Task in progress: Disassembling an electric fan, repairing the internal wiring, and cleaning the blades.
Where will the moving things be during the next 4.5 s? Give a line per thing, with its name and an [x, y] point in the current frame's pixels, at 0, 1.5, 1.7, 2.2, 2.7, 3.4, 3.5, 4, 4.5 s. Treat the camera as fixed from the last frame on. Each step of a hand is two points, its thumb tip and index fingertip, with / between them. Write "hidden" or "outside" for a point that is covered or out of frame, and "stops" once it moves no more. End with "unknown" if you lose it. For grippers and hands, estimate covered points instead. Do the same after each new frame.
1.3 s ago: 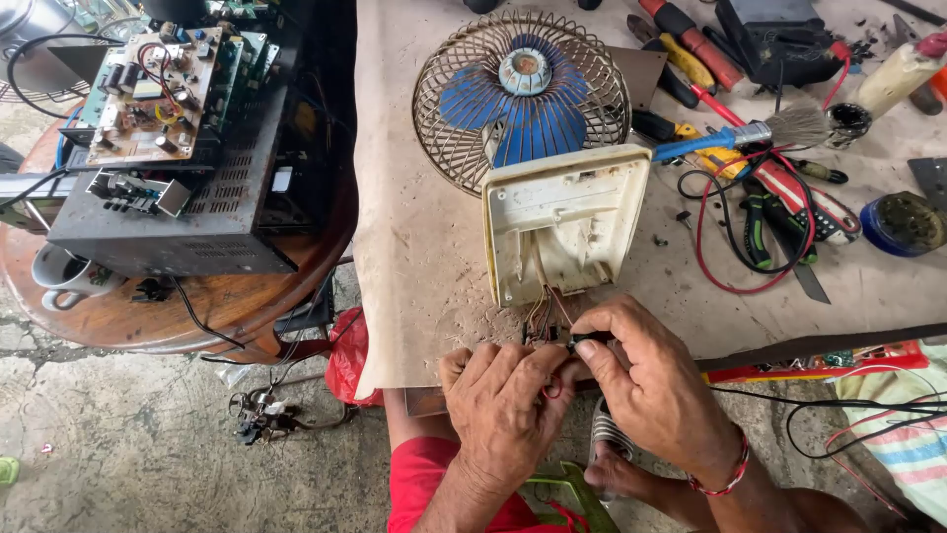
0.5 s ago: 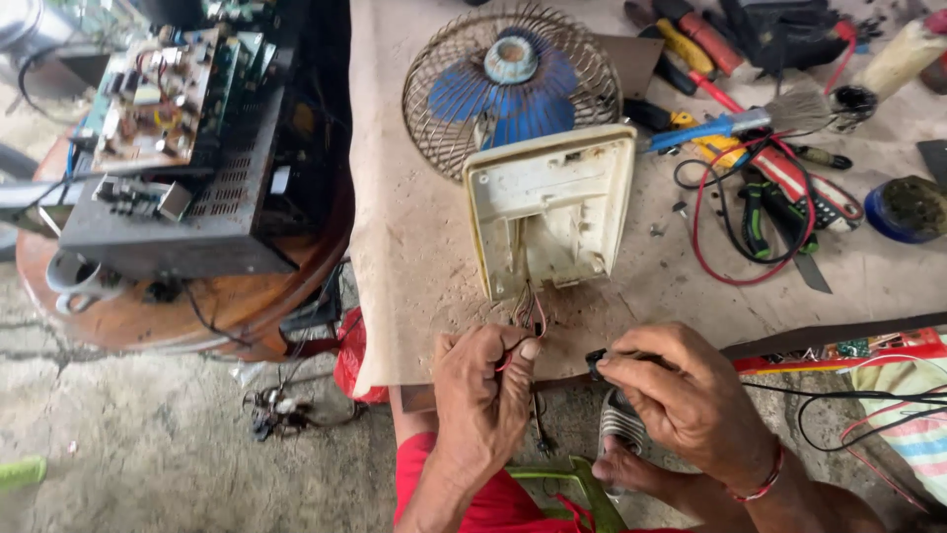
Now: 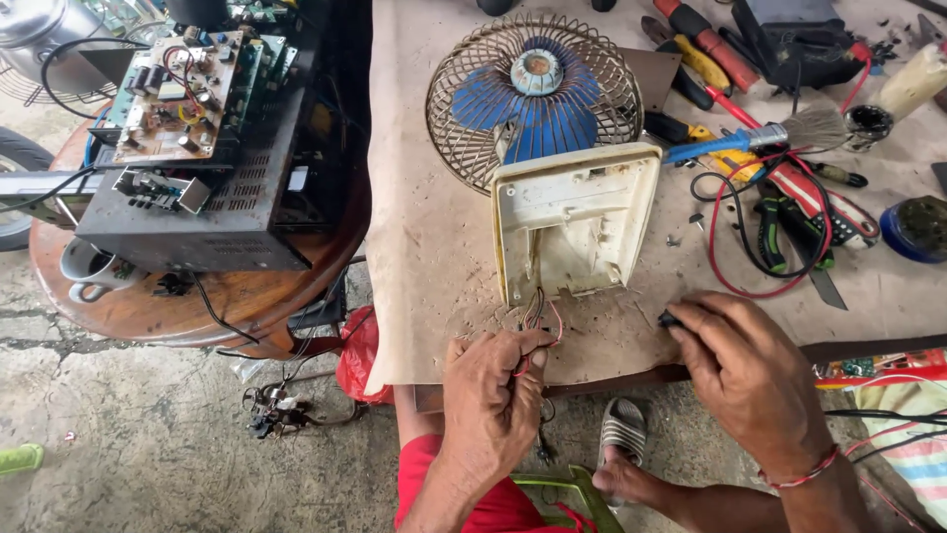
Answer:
green and black cutting pliers: [783, 228] [783, 228] [781, 227] [857, 212] [903, 167] [564, 360] stops
small black plastic knob: [669, 318] [649, 310] stops
left hand: [540, 352]/[551, 346] [522, 357]/[526, 345] [520, 358]/[526, 347] [528, 357]/[528, 351] [531, 356]/[533, 351] [510, 359]/[525, 344] stops
right hand: [678, 329]/[672, 303] [759, 243]/[799, 213] [762, 244]/[817, 206] [841, 202]/[879, 177] [889, 178]/[933, 151] [581, 388]/[579, 370] [580, 384]/[583, 370] [576, 380]/[579, 368] [567, 384]/[573, 350]

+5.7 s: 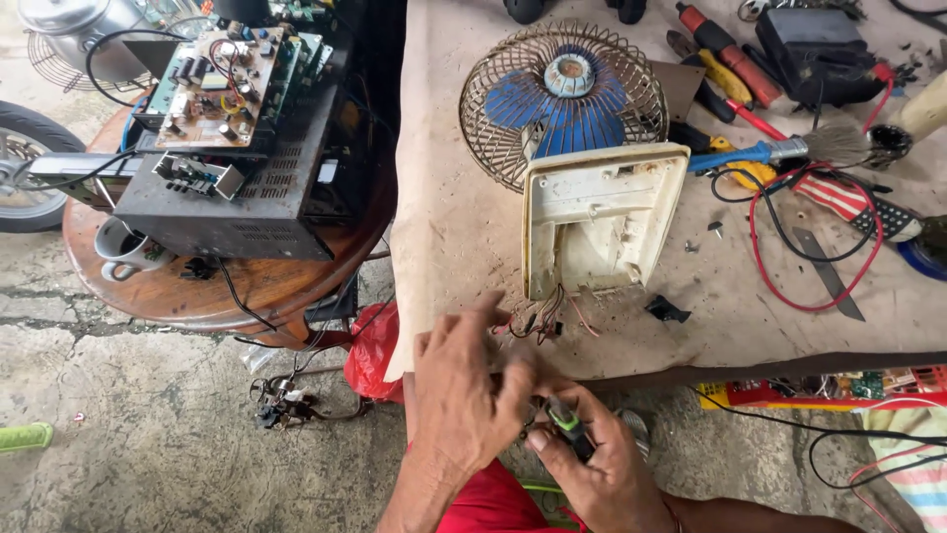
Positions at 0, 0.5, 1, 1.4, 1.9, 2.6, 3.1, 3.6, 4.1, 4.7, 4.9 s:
green and black cutting pliers: [567, 425] [617, 373] [615, 326] [615, 293] [612, 296] [603, 306] [607, 297] [599, 298] [624, 295] [623, 307] [623, 307]
fan switch with red wires: [545, 329] [569, 326] [567, 318] [573, 310] [574, 320] [549, 330] [549, 331] [547, 335] [562, 330] [555, 338] [548, 333]
left hand: [520, 358]/[503, 295] [534, 339]/[540, 311] [539, 331]/[539, 328] [529, 344]/[554, 286] [533, 345]/[554, 316] [546, 347]/[551, 316] [537, 344]/[541, 328] [544, 351]/[549, 333] [557, 341]/[553, 307] stops
right hand: [531, 435]/[527, 401] [589, 377]/[600, 336] [580, 335]/[589, 311] [589, 311]/[581, 290] [585, 311]/[582, 307] [563, 330]/[555, 324] [577, 319]/[575, 314] [566, 319]/[566, 323] [590, 313]/[586, 309] [586, 322]/[577, 332] [585, 324]/[574, 331]

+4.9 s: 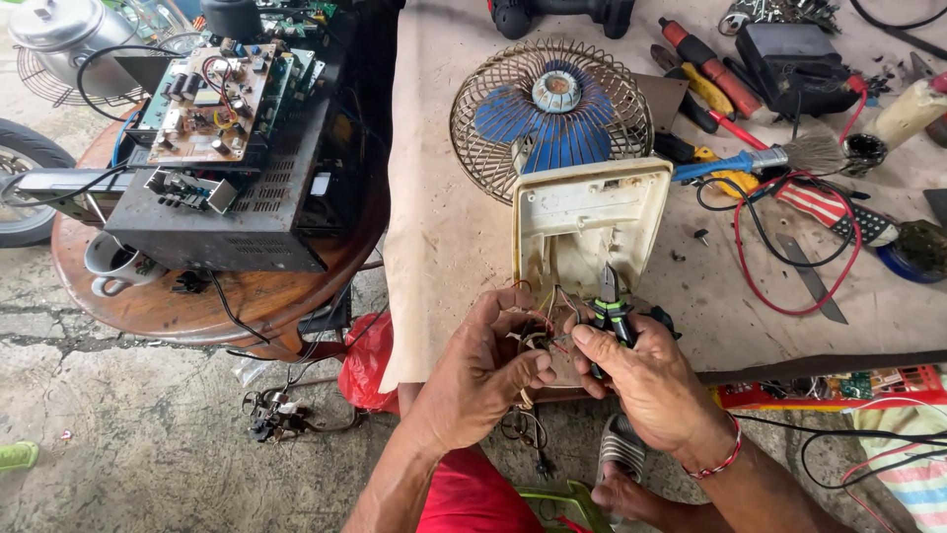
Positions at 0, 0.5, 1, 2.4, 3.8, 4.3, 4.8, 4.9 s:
green and black cutting pliers: [611, 312] [611, 317] [609, 314] [590, 358] [612, 352] [599, 343] [607, 345] [607, 347]
left hand: [547, 355]/[544, 318] [535, 352]/[531, 317] [534, 352]/[530, 326] [531, 356]/[521, 325] [514, 350]/[535, 332] [505, 342]/[515, 332] [514, 345]/[516, 324] [519, 352]/[517, 325]
right hand: [575, 329]/[565, 336] [577, 337]/[575, 338] [578, 335]/[568, 340] [598, 379]/[587, 336] [622, 381]/[618, 336] [601, 368]/[598, 329] stops

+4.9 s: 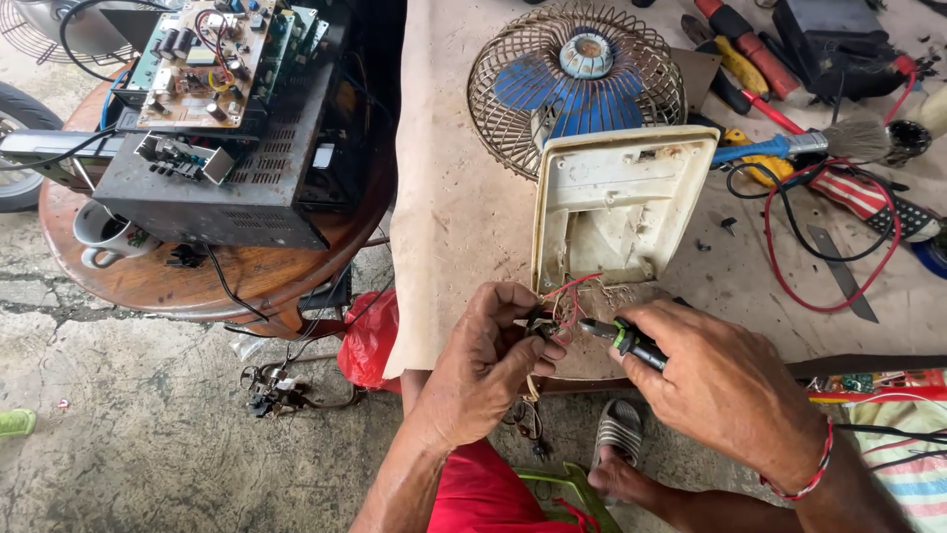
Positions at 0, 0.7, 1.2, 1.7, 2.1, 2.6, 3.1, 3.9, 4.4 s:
green and black cutting pliers: [627, 338] [609, 332] [602, 336] [613, 330] [607, 331] [604, 336] [600, 333] [599, 330] [615, 320]
power cord with black plug: [530, 412] [528, 435] hidden hidden hidden hidden hidden hidden [530, 423]
left hand: [537, 340]/[536, 312] [559, 354]/[538, 317] [546, 357]/[538, 321] [541, 357]/[539, 321] [536, 350]/[533, 306] [539, 349]/[532, 304] [550, 353]/[533, 304] [549, 351]/[534, 300] [539, 346]/[538, 302]
right hand: [624, 360]/[624, 323] [622, 359]/[624, 327] [613, 366]/[605, 316] [624, 358]/[623, 322] [619, 360]/[610, 314] [624, 363]/[616, 325] [617, 364]/[620, 331] [620, 356]/[614, 326] [603, 342]/[604, 328]

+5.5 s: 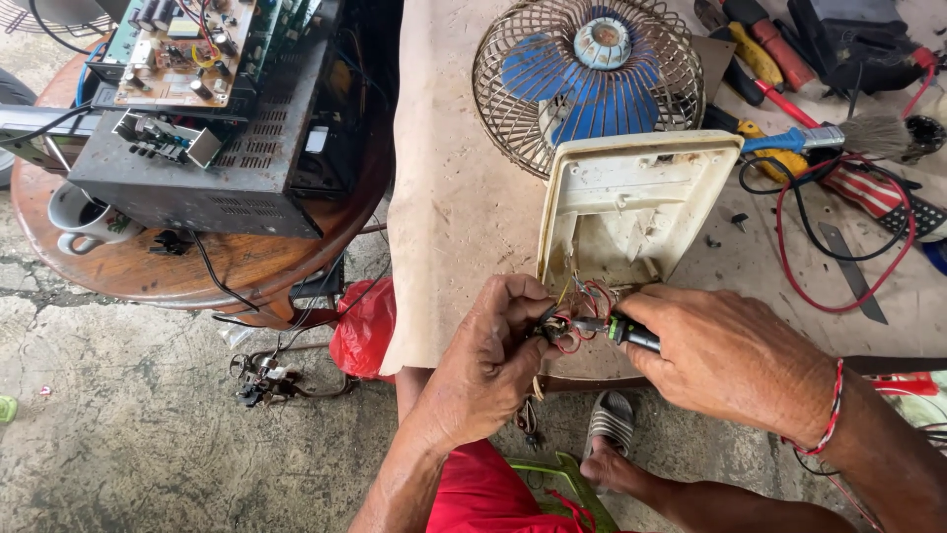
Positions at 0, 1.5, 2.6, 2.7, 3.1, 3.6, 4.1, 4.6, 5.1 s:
green and black cutting pliers: [621, 330] [626, 316] [648, 360] [653, 363] [640, 342] [620, 232] [594, 226] [580, 226] [566, 226]
fan switch with red wires: [555, 326] [556, 323] [560, 361] [561, 363] [549, 364] [541, 360] stops
power cord with black plug: [530, 410] [534, 414] [529, 422] [535, 428] [536, 437] [503, 427] [485, 420] stops
left hand: [548, 339]/[551, 306] [551, 347]/[551, 295] [523, 342]/[529, 321] [536, 340]/[539, 343] [528, 333]/[524, 339] [513, 345]/[524, 342] [506, 338]/[518, 347] stops
right hand: [634, 352]/[629, 327] [632, 343]/[640, 309] [627, 368]/[623, 336] [633, 369]/[628, 333] [640, 364]/[629, 310] [588, 272]/[571, 263] [576, 271]/[553, 262] [575, 277]/[534, 249] [560, 284]/[507, 238]

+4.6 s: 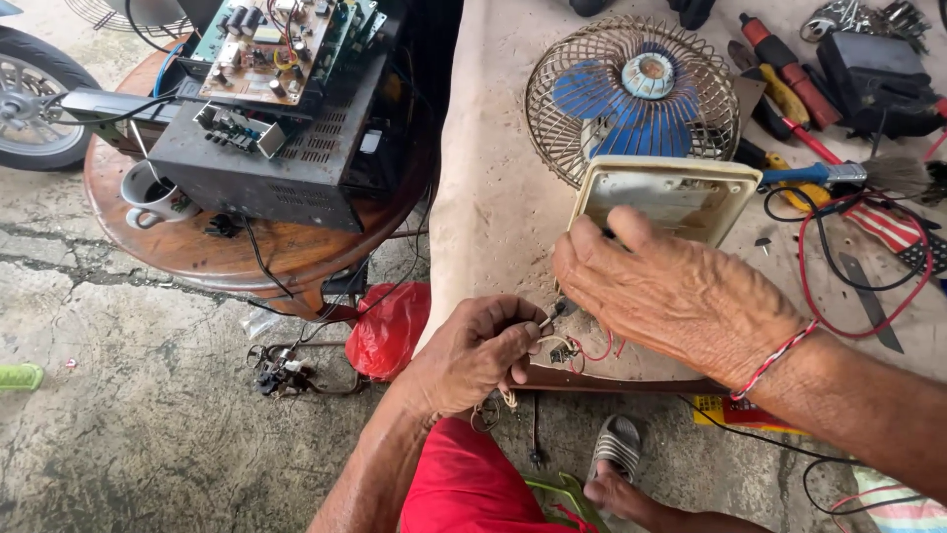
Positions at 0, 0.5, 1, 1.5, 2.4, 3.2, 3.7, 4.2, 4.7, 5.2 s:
green and black cutting pliers: [615, 230] [603, 229] hidden hidden [643, 399] [737, 432] [775, 312] [782, 312] [801, 323] [801, 323]
fan switch with red wires: [562, 352] [561, 352] [563, 353] [566, 353] [606, 373] [637, 398] [629, 419] [598, 451] [629, 471] [607, 442]
power cord with black plug: [511, 403] [509, 403] [508, 404] [513, 406] hidden [623, 453] [571, 420] [585, 420] [568, 439] [710, 457]
left hand: [535, 330]/[548, 334] [536, 329]/[546, 336] [538, 324]/[549, 336] [540, 318]/[553, 334] [609, 407]/[612, 395] [626, 413]/[626, 422] [640, 451]/[631, 433] [611, 467]/[603, 448] [654, 482]/[652, 456] [628, 427]/[631, 406]
right hand: [607, 276]/[571, 248] [593, 281]/[548, 236] [584, 282]/[592, 278] [625, 248]/[635, 276] [609, 411]/[616, 380] [722, 450]/[725, 402] [768, 322]/[789, 289] [768, 338]/[790, 315] [632, 467]/[610, 450] [727, 458]/[707, 436]

